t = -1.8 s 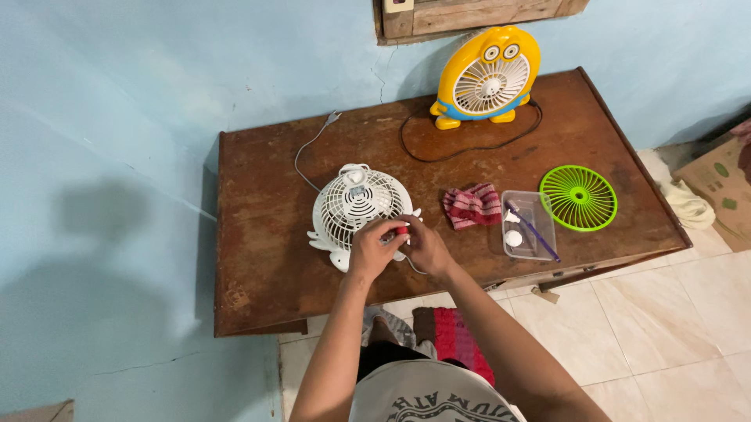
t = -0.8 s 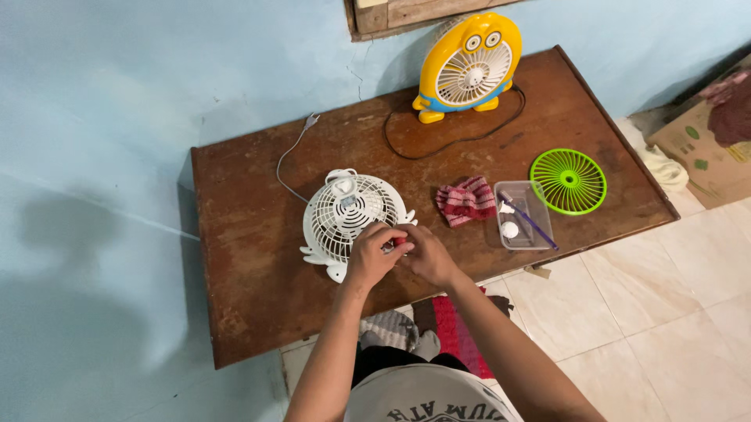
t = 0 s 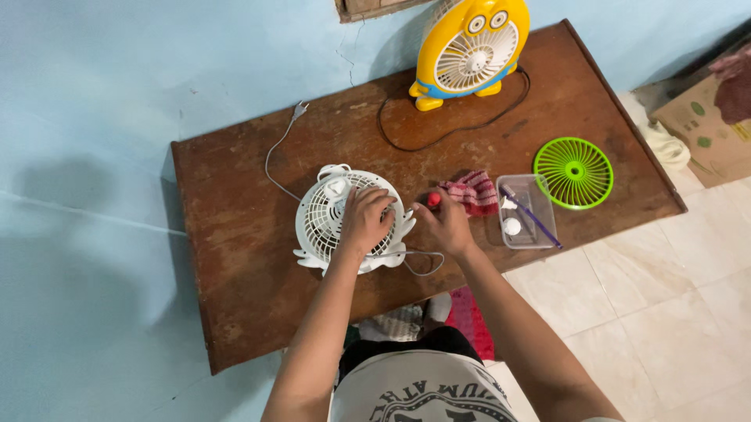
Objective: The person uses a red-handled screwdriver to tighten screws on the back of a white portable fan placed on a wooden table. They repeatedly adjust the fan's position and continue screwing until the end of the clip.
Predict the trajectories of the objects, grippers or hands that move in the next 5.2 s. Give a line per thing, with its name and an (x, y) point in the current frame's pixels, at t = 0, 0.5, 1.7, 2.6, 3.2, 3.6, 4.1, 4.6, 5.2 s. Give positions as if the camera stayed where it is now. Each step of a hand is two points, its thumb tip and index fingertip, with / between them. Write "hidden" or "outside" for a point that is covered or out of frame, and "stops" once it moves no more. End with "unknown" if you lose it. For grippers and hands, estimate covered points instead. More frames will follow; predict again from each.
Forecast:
red-handled screwdriver: (429, 205) (416, 206) (406, 213) (407, 215) (402, 213) stops
left hand: (392, 213)/(392, 202) (391, 218)/(393, 213) (416, 212)/(413, 200) (424, 213)/(412, 207) (420, 209)/(410, 205) (418, 215)/(417, 197) (413, 222)/(404, 206) (411, 227)/(405, 208) (405, 224)/(404, 206)
right hand: (416, 207)/(425, 199) (413, 220)/(409, 207) (408, 223)/(404, 210) (408, 230)/(406, 213) (405, 225)/(407, 209) (405, 225)/(401, 209) (415, 211)/(412, 198) (413, 228)/(393, 212) (408, 223)/(404, 206)

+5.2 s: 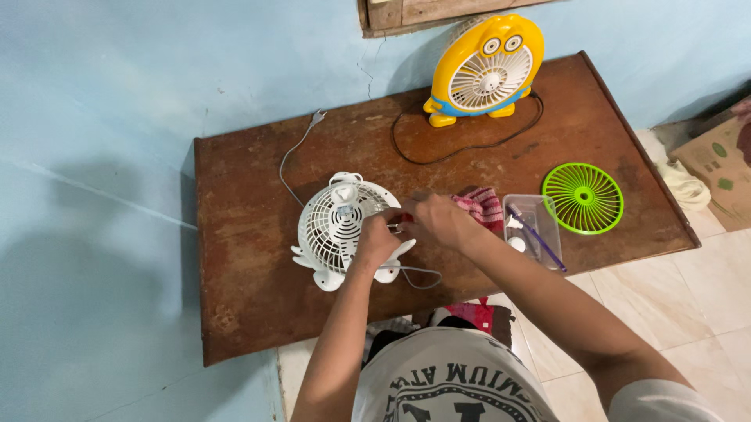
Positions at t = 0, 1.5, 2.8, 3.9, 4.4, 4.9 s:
left hand: (406, 230)/(406, 211) (416, 223)/(409, 210) (417, 225)/(416, 207) (419, 229)/(423, 208) (416, 225)/(418, 206) (420, 231)/(419, 214)
right hand: (408, 227)/(406, 211) (405, 240)/(404, 220) (406, 234)/(406, 218) (410, 234)/(408, 220) (408, 233)/(403, 221) (405, 238)/(400, 225)

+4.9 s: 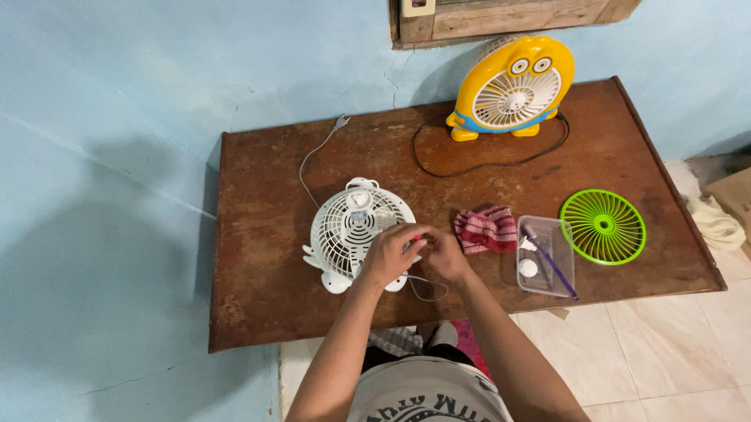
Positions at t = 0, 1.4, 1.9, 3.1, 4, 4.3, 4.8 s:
left hand: (430, 243)/(431, 226) (427, 242)/(432, 224) (428, 239)/(423, 224) (425, 238)/(427, 222) (424, 238)/(429, 220) (429, 238)/(416, 223) (432, 246)/(429, 221)

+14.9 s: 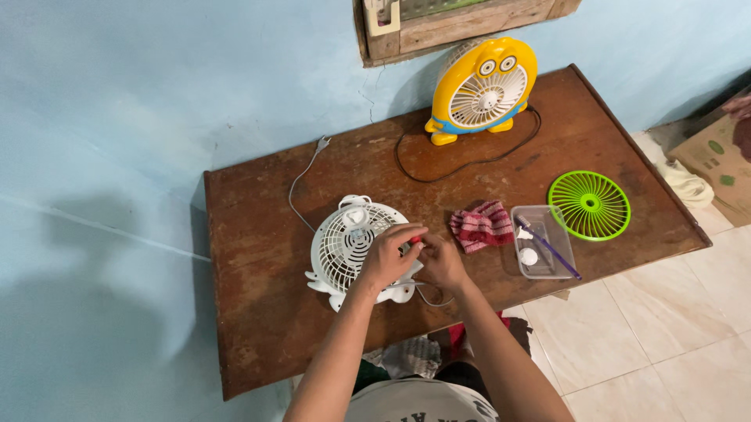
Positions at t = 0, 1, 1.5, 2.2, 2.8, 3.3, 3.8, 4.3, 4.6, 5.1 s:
red-handled screwdriver: (413, 243) (420, 245) (419, 247) (419, 242) (419, 240) (414, 244) (420, 239) (417, 243) (413, 241) (433, 215)
left hand: (423, 245)/(425, 228) (425, 248)/(427, 231) (431, 248)/(425, 234) (428, 247)/(426, 227) (432, 246)/(418, 234) (432, 246)/(423, 236) (430, 245)/(423, 229) (428, 247)/(419, 230) (424, 240)/(403, 238) (393, 242)/(380, 221)
right hand: (416, 251)/(416, 238) (415, 255)/(414, 239) (417, 257)/(417, 243) (419, 248)/(415, 237) (418, 256)/(418, 240) (417, 254)/(417, 238) (419, 251)/(417, 236) (416, 255)/(414, 238) (415, 253)/(416, 239) (429, 224)/(431, 221)

